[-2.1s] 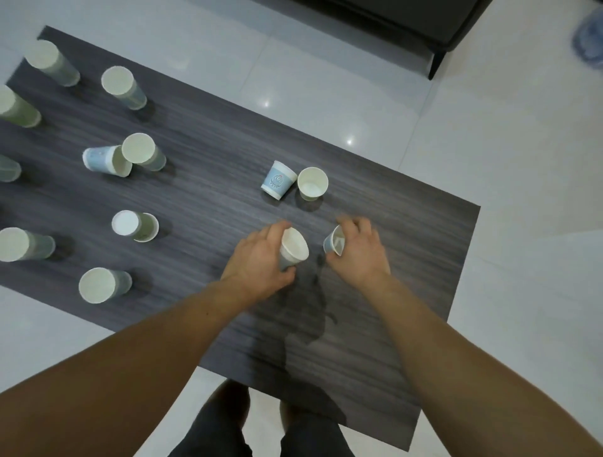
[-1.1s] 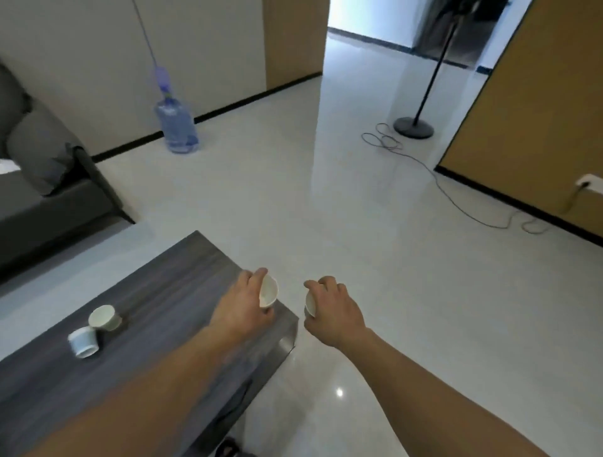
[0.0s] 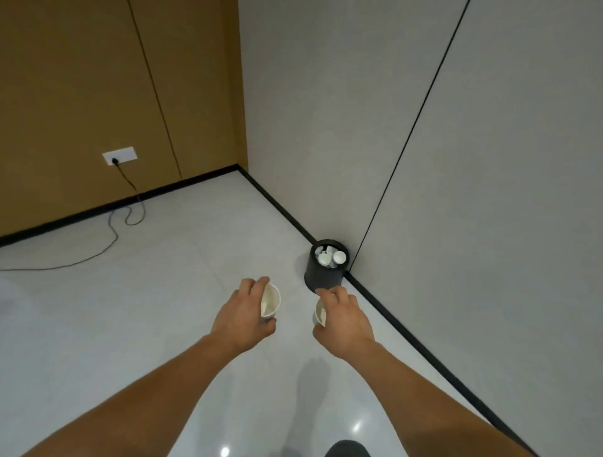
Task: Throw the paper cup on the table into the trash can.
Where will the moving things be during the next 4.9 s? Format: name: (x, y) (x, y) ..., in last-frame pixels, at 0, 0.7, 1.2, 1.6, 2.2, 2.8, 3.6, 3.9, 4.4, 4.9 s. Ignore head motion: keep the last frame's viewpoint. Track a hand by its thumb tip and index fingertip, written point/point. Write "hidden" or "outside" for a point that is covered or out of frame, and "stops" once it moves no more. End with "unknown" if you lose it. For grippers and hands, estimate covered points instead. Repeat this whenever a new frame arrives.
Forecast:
white paper cup: (269, 301) (330, 218) (327, 222) (331, 250) (329, 259) (328, 254) hidden hidden hidden hidden
blue and white paper cup: (320, 313) (363, 221) (351, 228) (343, 249) (337, 257) (336, 252) hidden hidden hidden hidden
left hand: (278, 317)/(265, 275) (335, 227)/(328, 204) (330, 228)/(325, 214) (333, 256)/(330, 243) (335, 265)/(327, 250) (331, 259)/(323, 245) (296, 208)/(275, 199) (292, 240)/(262, 239) (297, 405)/(254, 450) outside
right hand: (317, 325)/(318, 288) (360, 226)/(362, 210) (347, 231)/(352, 220) (340, 253)/(342, 243) (335, 263)/(335, 249) (332, 259)/(334, 244) (310, 208)/(302, 194) (303, 225)/(285, 209) (292, 360)/(246, 345) outside

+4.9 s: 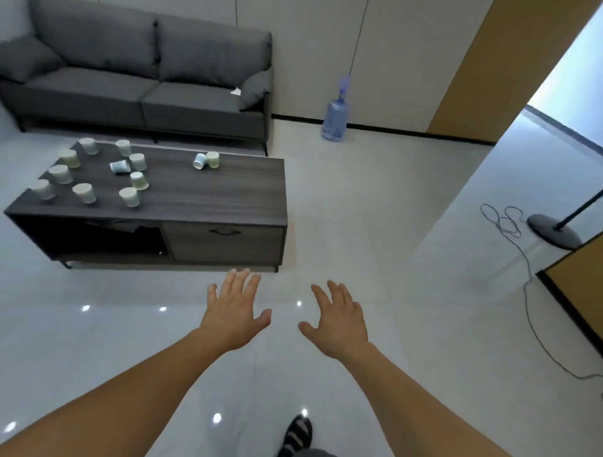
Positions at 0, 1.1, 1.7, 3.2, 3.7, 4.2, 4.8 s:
green and white paper cup: (213, 159) (213, 159) (213, 159) (181, 164) (177, 175) (176, 150) (195, 145)
blue and white paper cup: (200, 161) (200, 161) (200, 161) (200, 161) (206, 178) (198, 153) (210, 149)
left hand: (270, 307)/(256, 271) (145, 161)/(133, 146) (161, 138)/(153, 129) (181, 163)/(178, 157) (178, 172)/(171, 165) (177, 146)/(171, 139) (186, 141)/(194, 126)
right hand: (300, 318)/(316, 281) (176, 167)/(184, 150) (187, 152)/(195, 144) (175, 155)/(180, 155) (200, 167)/(210, 169) (190, 146)/(198, 144) (199, 146)/(212, 137)

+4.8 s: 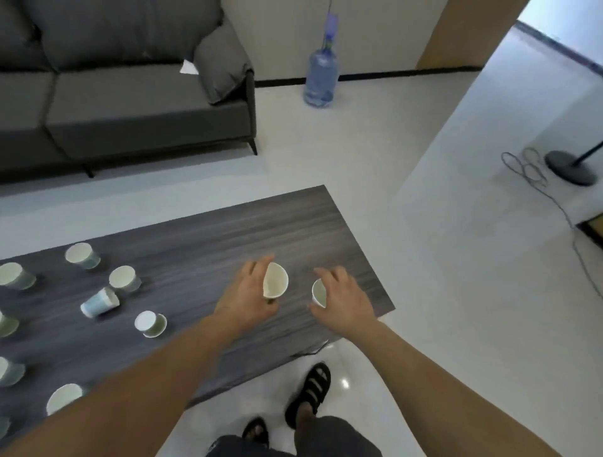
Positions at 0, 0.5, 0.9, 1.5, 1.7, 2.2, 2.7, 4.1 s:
green and white paper cup: (274, 282) (513, 380) outside outside outside outside outside outside
blue and white paper cup: (319, 293) (578, 447) outside outside outside hidden outside outside
left hand: (276, 301)/(271, 255) (525, 415)/(538, 351) outside outside outside outside outside outside
right hand: (308, 303)/(315, 268) (559, 450)/(585, 409) outside outside unknown

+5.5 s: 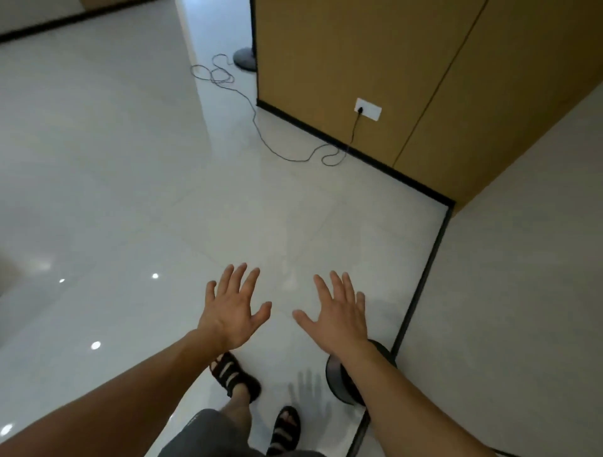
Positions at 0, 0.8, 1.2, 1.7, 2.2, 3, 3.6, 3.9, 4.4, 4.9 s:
left hand: (269, 300)/(254, 265) outside outside unknown
right hand: (295, 307)/(319, 272) outside outside outside outside outside outside outside outside outside

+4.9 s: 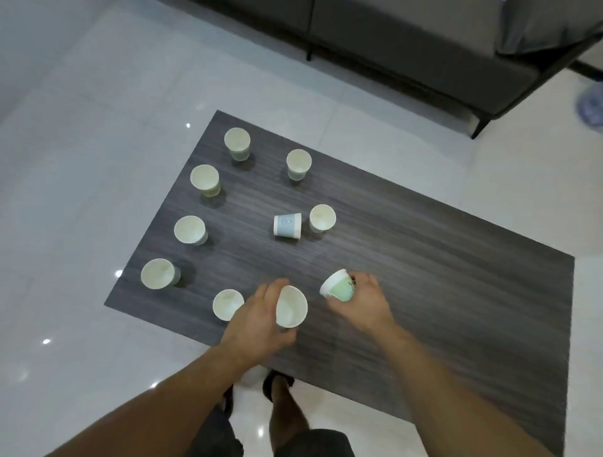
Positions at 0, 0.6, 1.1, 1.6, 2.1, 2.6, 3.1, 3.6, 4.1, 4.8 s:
pale blue paper cup: (290, 307) (366, 435) outside hidden hidden hidden hidden hidden outside outside
green and white paper cup: (338, 286) outside outside hidden hidden hidden hidden hidden outside outside
left hand: (296, 328)/(286, 279) outside/(390, 394) outside unknown
right hand: (327, 301)/(345, 274) outside outside unknown

